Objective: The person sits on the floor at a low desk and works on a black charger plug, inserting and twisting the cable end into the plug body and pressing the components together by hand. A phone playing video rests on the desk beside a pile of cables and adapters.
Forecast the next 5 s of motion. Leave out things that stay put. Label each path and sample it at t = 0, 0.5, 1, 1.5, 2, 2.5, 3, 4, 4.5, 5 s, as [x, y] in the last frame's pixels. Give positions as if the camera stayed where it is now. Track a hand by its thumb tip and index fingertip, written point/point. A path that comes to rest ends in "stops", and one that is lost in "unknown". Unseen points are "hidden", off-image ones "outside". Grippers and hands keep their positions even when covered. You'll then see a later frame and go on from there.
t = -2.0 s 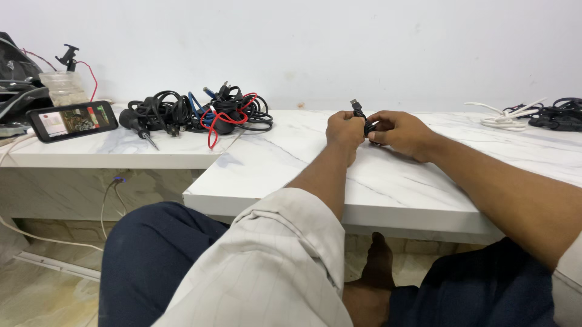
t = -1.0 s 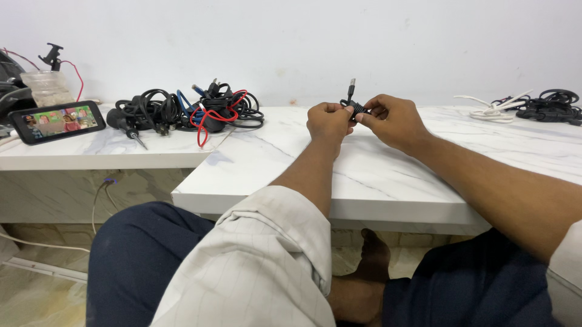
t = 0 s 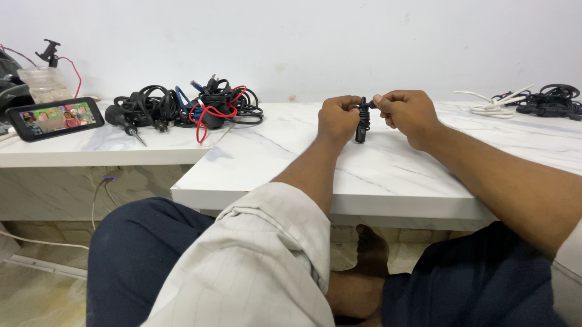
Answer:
left hand: [354, 111]/[362, 104] [366, 112]/[363, 106] [366, 115]/[363, 108] [358, 120]/[361, 114] [358, 116]/[358, 111] [354, 115]/[355, 112] [356, 116]/[359, 109] [356, 117]/[355, 116] [361, 122]/[361, 117] [358, 122]/[356, 108]
right hand: [375, 97]/[376, 108] [375, 104]/[387, 124] [369, 119]/[367, 130] [373, 117]/[371, 128] [369, 111]/[370, 124] [362, 117]/[365, 123] [363, 117]/[369, 128] [365, 119]/[369, 133] [371, 118]/[375, 130] [368, 112]/[370, 129]

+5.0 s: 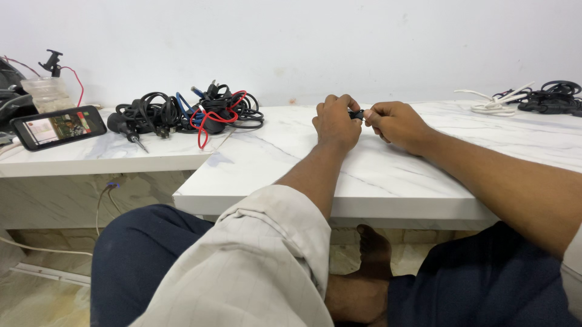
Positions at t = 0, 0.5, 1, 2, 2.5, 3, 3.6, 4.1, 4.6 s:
black plug with USB cable: [357, 114] [354, 114] [357, 118] [362, 123] [356, 132] [359, 131] [372, 106] [370, 106] [363, 129]
left hand: [357, 122]/[354, 109] [356, 119]/[352, 112] [358, 125]/[353, 118] [350, 117]/[350, 116] [324, 111]/[309, 103] [341, 119]/[317, 99] [358, 131]/[355, 120] [367, 125]/[364, 120] [348, 125]/[347, 124]
right hand: [366, 112]/[369, 129] [362, 116]/[355, 112] [362, 125]/[366, 119] [366, 115]/[369, 105] [361, 124]/[361, 128] [359, 141]/[359, 129] [367, 112]/[370, 101] [366, 111]/[373, 105] [365, 136]/[360, 129]

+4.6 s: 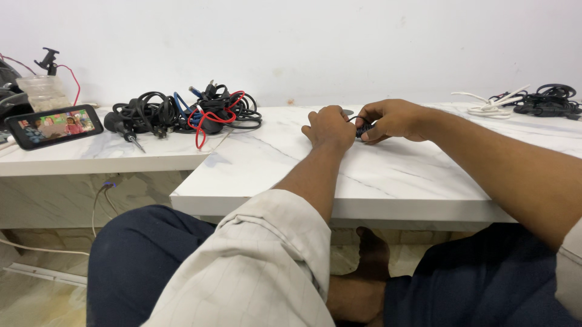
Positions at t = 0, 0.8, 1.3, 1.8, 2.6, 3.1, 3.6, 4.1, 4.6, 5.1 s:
black plug with USB cable: [363, 130] [370, 122] [362, 120] [359, 121] [365, 119] [364, 121] [364, 117] [375, 118] [370, 120] [368, 123]
left hand: [348, 126]/[347, 126] [355, 126]/[357, 121] [339, 121]/[341, 119] [360, 127]/[354, 122] [359, 130]/[354, 125] [351, 132]/[353, 122] [369, 126]/[347, 106] [376, 131]/[350, 122] [360, 126]/[356, 127] [350, 123]/[351, 121]
right hand: [365, 138]/[359, 130] [366, 130]/[366, 121] [369, 121]/[366, 115] [367, 114]/[363, 120] [367, 122]/[366, 115] [363, 124]/[365, 120] [368, 127]/[367, 113] [365, 129]/[371, 120] [365, 125]/[364, 119] [371, 132]/[365, 117]

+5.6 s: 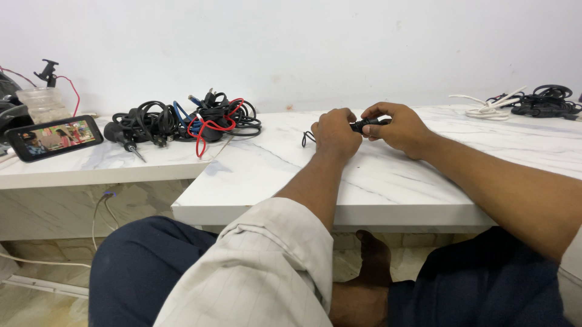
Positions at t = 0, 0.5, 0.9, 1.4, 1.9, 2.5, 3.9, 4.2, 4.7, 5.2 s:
black plug with USB cable: [364, 124] [362, 120] [371, 117] [374, 117] [371, 117] [363, 115] [375, 113] [359, 126] [369, 119] [366, 107]
left hand: [352, 134]/[353, 124] [357, 124]/[358, 120] [364, 116]/[353, 124] [379, 131]/[360, 140] [361, 126]/[357, 129] [361, 136]/[359, 134] [356, 123]/[357, 124] [337, 126]/[340, 116] [356, 119]/[348, 130] [350, 130]/[354, 124]
right hand: [365, 130]/[362, 119] [370, 117]/[366, 121] [380, 108]/[376, 113] [389, 102]/[390, 105] [384, 104]/[381, 108] [371, 119]/[367, 113] [388, 112]/[388, 105] [374, 125]/[367, 121] [384, 118]/[381, 113] [383, 111]/[379, 102]

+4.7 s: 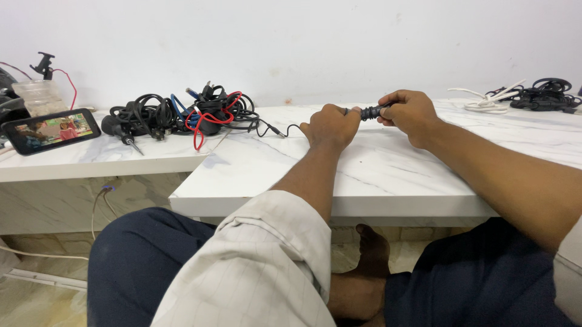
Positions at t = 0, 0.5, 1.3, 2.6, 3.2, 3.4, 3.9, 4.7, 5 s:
black plug with USB cable: [369, 113] [366, 100] [367, 99] [371, 129] [368, 102] [370, 113] [375, 128] stops
left hand: [356, 112]/[348, 124] [350, 123]/[354, 117] [352, 128]/[354, 120] [350, 118]/[348, 125] [358, 140]/[360, 139] [351, 118]/[349, 122] [325, 113]/[310, 113] [335, 130]/[328, 129] [352, 128]/[351, 126]
right hand: [384, 111]/[381, 106] [383, 104]/[379, 95] [387, 97]/[383, 93] [385, 116]/[380, 117] [380, 106]/[383, 100] [380, 116]/[381, 113] [393, 124]/[390, 126] [378, 122]/[377, 117] [393, 126]/[404, 132]

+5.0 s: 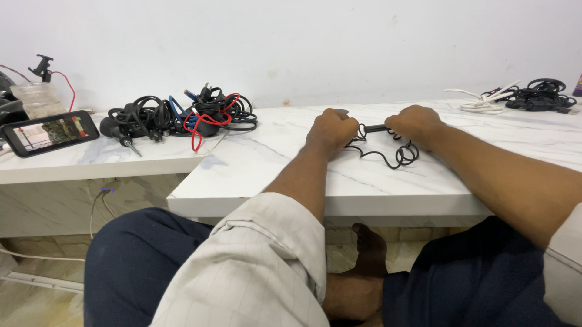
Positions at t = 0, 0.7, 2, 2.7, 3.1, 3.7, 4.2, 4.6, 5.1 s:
black plug with USB cable: [376, 129] [373, 118] [349, 107] [352, 111] [347, 115] [356, 123] [357, 124] [362, 117] [350, 110]
left hand: [350, 128]/[349, 126] [367, 107]/[357, 100] [334, 106]/[333, 105] [344, 120]/[346, 111] [340, 126]/[344, 115] [350, 127]/[353, 122] [349, 130]/[354, 121] [369, 128]/[358, 114] [360, 117]/[346, 111]
right hand: [391, 126]/[401, 132] [380, 106]/[377, 106] [358, 115]/[362, 124] [367, 113]/[361, 119] [360, 118]/[358, 121] [361, 117]/[362, 112] [363, 113]/[362, 117] [373, 114]/[366, 118] [359, 118]/[357, 129]

